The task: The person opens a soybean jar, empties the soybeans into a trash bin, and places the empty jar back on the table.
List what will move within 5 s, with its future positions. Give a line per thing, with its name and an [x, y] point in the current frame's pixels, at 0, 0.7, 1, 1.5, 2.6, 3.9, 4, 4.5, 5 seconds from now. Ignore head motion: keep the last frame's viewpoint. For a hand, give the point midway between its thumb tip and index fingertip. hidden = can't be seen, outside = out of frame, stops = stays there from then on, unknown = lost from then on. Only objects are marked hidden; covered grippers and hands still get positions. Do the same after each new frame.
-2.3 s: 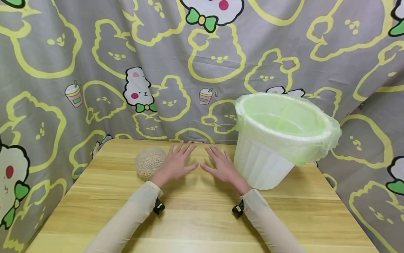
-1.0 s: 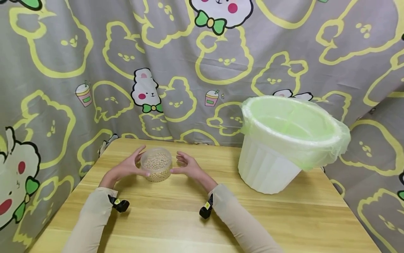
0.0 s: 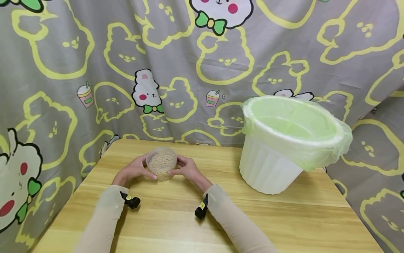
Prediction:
clear plastic soybean jar: [162, 166] [191, 140] [200, 133] [198, 134] [204, 140] [202, 144] [200, 144] [182, 133] [178, 131]
round translucent jar lid: [162, 160] [191, 133] [199, 126] [198, 128] [205, 134] [207, 136] [210, 136] [216, 133] [211, 144]
left hand: [157, 165] [188, 138] [199, 132] [198, 131] [204, 139] [203, 143] [201, 141] [180, 132] [175, 130]
right hand: [169, 164] [201, 138] [211, 131] [211, 131] [211, 133] [209, 136] [210, 136] [216, 134] [213, 143]

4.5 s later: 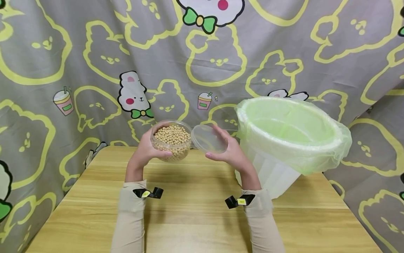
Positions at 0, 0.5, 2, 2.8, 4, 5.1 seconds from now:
clear plastic soybean jar: [172, 141] [167, 139] [171, 139] [168, 139] [169, 136] [203, 107]
round translucent jar lid: [210, 139] [205, 150] [203, 169] [207, 171] stops
white trash bin with green liner: [283, 149] [283, 149] [283, 149] [283, 149] [281, 149] [268, 147]
left hand: [170, 139] [165, 137] [169, 136] [166, 135] [167, 134] [202, 103]
right hand: [210, 139] [206, 148] [206, 168] [196, 155] [262, 135] [263, 140]

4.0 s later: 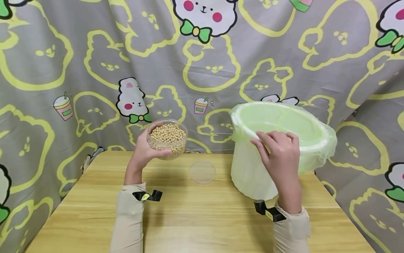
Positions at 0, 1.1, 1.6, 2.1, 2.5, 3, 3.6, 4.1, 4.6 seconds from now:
clear plastic soybean jar: [167, 139] [199, 111] [206, 105] [209, 103] [212, 100] [213, 101] [215, 100] stops
white trash bin with green liner: [273, 150] [262, 149] [259, 149] stops
left hand: [166, 137] [198, 107] [206, 101] [211, 98] [213, 97] [215, 97] [217, 98] [217, 97] [220, 96]

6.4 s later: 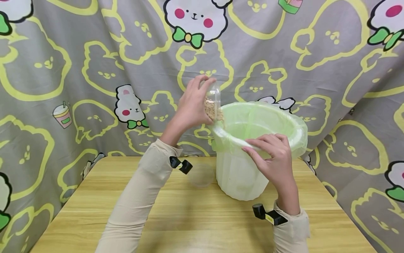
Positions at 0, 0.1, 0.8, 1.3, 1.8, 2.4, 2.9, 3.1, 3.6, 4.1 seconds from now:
clear plastic soybean jar: [212, 103] [212, 103] [216, 103] [219, 103] [222, 104] [224, 104] [225, 105] [225, 104] [228, 106] [231, 107]
left hand: [215, 101] [215, 101] [218, 101] [220, 100] [223, 98] [223, 99] [224, 97] [224, 97] [229, 98] [234, 98]

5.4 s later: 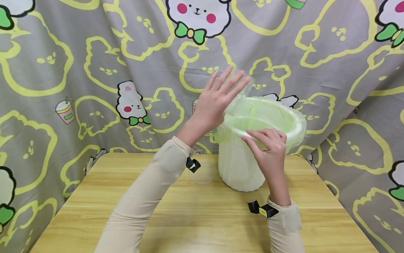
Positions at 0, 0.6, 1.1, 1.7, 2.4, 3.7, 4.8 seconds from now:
clear plastic soybean jar: [234, 96] [228, 92] [197, 108] [171, 136] [154, 144] [149, 160] [146, 165]
left hand: [234, 90] [226, 88] [194, 108] [166, 136] [149, 144] [143, 158] [139, 165]

